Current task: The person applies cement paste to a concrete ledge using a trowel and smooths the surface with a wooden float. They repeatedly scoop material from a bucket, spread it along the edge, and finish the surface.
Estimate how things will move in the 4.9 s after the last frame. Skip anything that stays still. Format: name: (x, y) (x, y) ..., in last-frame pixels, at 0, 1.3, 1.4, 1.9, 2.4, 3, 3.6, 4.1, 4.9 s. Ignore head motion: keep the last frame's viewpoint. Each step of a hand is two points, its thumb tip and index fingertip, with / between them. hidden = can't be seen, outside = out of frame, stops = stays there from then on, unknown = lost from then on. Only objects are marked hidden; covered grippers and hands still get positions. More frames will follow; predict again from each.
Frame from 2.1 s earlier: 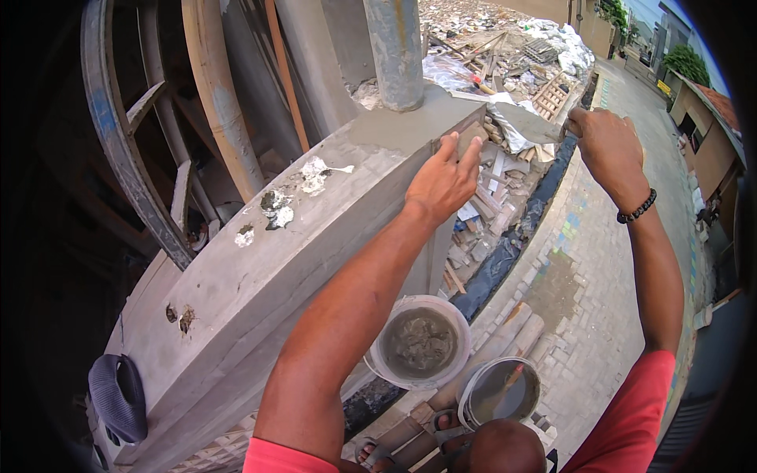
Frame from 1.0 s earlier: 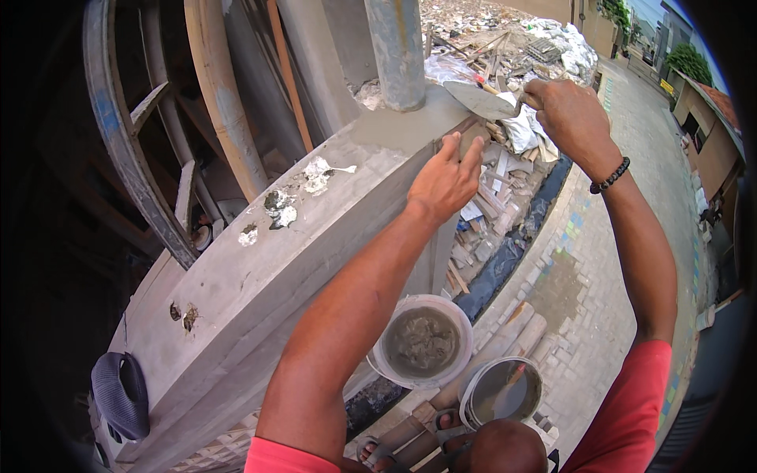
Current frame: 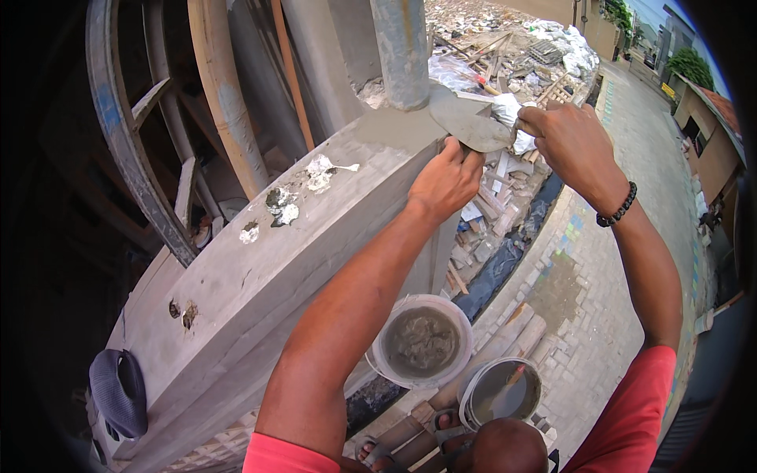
steel trowel with wooden handle: (487, 131) (488, 119) (492, 118) (539, 118) (480, 103) (487, 125) (502, 103) (479, 113) (483, 108)
right hand: (546, 129)/(536, 124) (539, 117)/(533, 114) (535, 113)/(533, 112) (585, 122)/(582, 121) (524, 95)/(521, 93) (543, 121)/(531, 117) (552, 103)/(547, 99) (527, 112)/(521, 108) (531, 107)/(528, 103)

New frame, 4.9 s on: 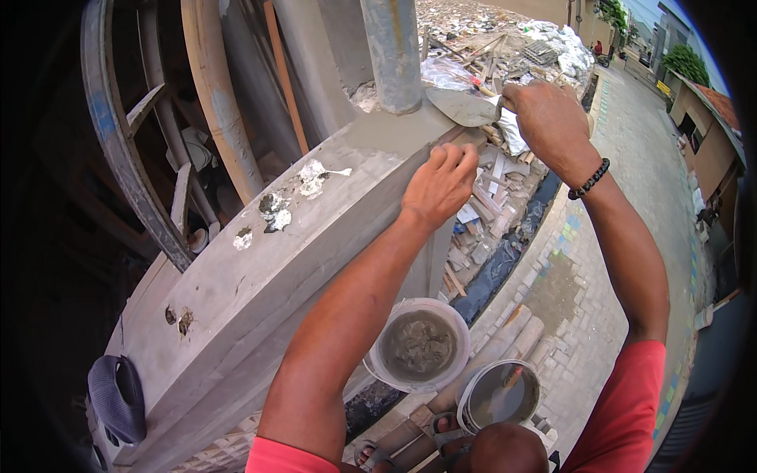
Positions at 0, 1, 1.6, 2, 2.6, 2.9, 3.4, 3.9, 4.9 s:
steel trowel with wooden handle: (475, 110) (486, 116) (491, 144) (501, 134) (475, 121) (476, 128) (523, 129) (478, 123) (525, 128)
right hand: (525, 108)/(521, 104) (539, 112)/(529, 108) (551, 144)/(540, 136) (566, 140)/(552, 119) (533, 125)/(519, 103) (536, 126)/(521, 110) (586, 142)/(574, 124) (538, 117)/(524, 110) (579, 137)/(571, 126)

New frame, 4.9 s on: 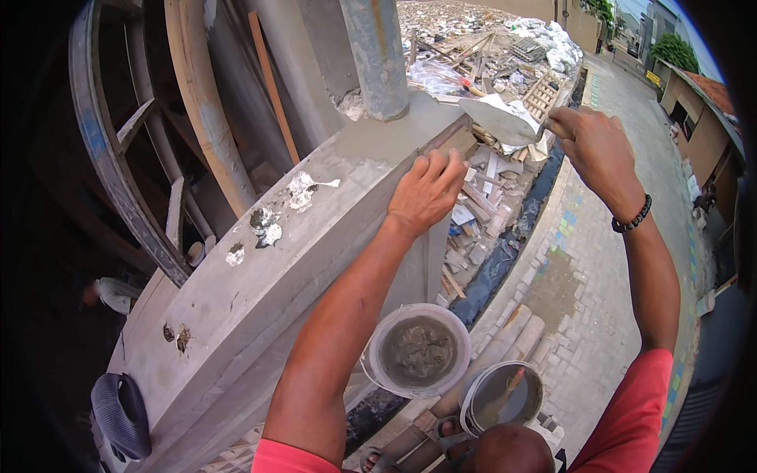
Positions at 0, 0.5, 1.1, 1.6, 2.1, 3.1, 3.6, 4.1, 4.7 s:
steel trowel with wooden handle: (513, 128) (544, 153) (453, 340) (428, 355) (434, 353) (447, 356) (444, 424) outside outside
white bucket of cement paste: (419, 350) (419, 350) (419, 350) (419, 350) (419, 350) (422, 360) (403, 430) outside hidden
left hand: (447, 183)/(462, 162) (445, 184)/(466, 161) (399, 345)/(416, 316) (358, 454)/(364, 429) (368, 450)/(374, 427) (407, 391)/(408, 388) (386, 470)/(380, 462) outside unknown
right hand: (569, 134)/(561, 124) (598, 175)/(592, 152) (490, 315)/(485, 308) (443, 337)/(442, 334) (460, 331)/(458, 329) (455, 328)/(442, 314) (384, 259)/(435, 257) unknown

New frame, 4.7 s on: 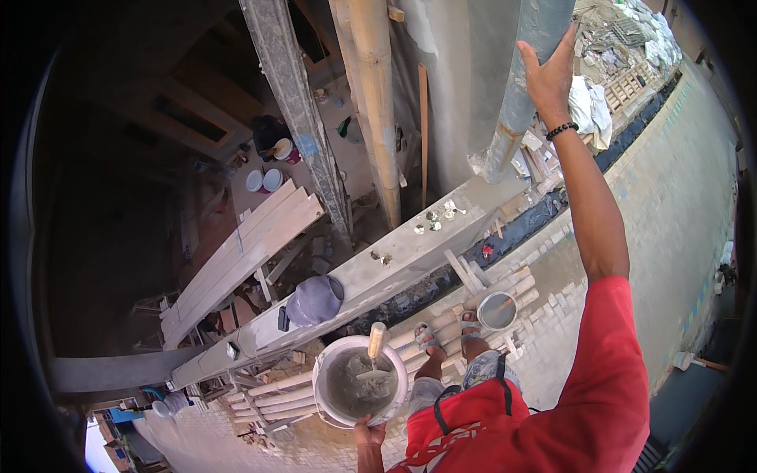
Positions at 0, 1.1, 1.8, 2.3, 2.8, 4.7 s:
steel trowel with wooden handle: (375, 364) (340, 397) (353, 434) (335, 431) (317, 424) (276, 425)
white bucket of cement paste: (361, 382) (340, 422) (358, 452) (337, 450) (314, 444) (266, 441)
left hand: (367, 415)/(365, 405) (371, 436)/(374, 428) (388, 453)/(389, 445) (366, 454)/(368, 448) (344, 455)/(346, 450) (288, 459)/(292, 454)
right hand: (518, 43)/(572, 28) (547, 14)/(553, 21) (534, 15)/(539, 24) (452, 112)/(457, 124) (313, 322)/(316, 317) (304, 326)/(297, 308)

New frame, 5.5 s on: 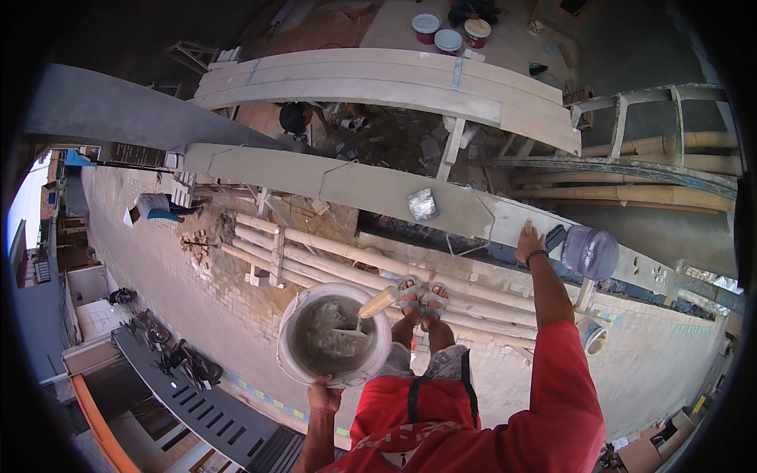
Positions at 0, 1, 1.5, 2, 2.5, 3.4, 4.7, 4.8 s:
steel trowel with wooden handle: (360, 323) (358, 307) (364, 309) (395, 314) (442, 327) (445, 335) stops
white bucket of cement paste: (335, 335) (333, 290) (343, 289) (381, 292) (440, 309) (450, 312) (431, 301) (431, 301)
square cement-stained sponge float: (422, 205) (422, 205) (422, 205) (422, 205) (422, 205) (422, 205) (437, 216) (437, 203)
left hand: (328, 376)/(327, 364) (299, 324)/(300, 309) (304, 315)/(306, 302) (342, 307)/(343, 297) (417, 309)/(425, 294) (439, 318)/(435, 294) (336, 298)/(336, 292) (334, 297)/(334, 291)
right hand: (522, 250)/(525, 227) (520, 254)/(531, 235) (521, 251)/(530, 233) (517, 246)/(527, 232) (527, 252)/(535, 227) (530, 253)/(535, 230) (429, 229)/(438, 210) (425, 218)/(436, 200)

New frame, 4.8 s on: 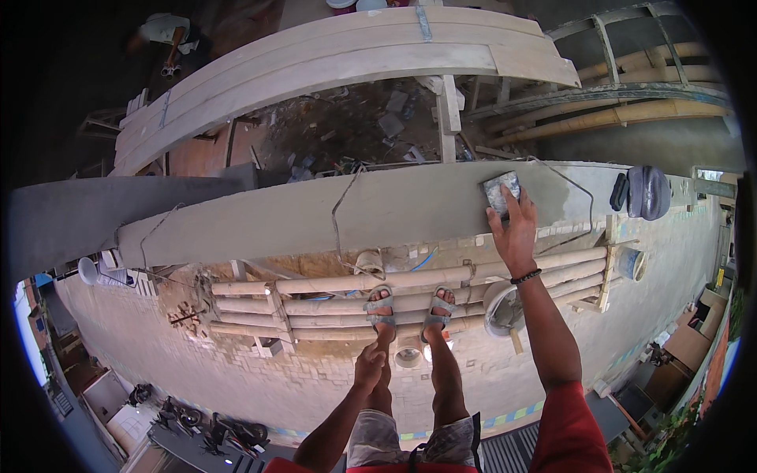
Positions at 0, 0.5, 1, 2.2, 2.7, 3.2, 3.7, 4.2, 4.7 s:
square cement-stained sponge float: (503, 194) (443, 205) (478, 213) (426, 180) (496, 189) (488, 157) (479, 157) (504, 177) (452, 178)
left hand: (384, 353)/(377, 343) (371, 362)/(364, 354) (372, 365)/(364, 355) (371, 371)/(365, 361) (368, 375)/(361, 366) (364, 372)/(358, 364) (368, 372)/(361, 362) (377, 369)/(370, 357) (381, 367)/(373, 356)
right hand: (485, 217)/(495, 189) (446, 221)/(450, 192) (467, 234)/(477, 208) (437, 206)/(441, 178) (482, 200)/(491, 176) (473, 181)/(479, 155) (474, 183)/(481, 157) (484, 194)/(492, 169) (459, 196)/(466, 169)

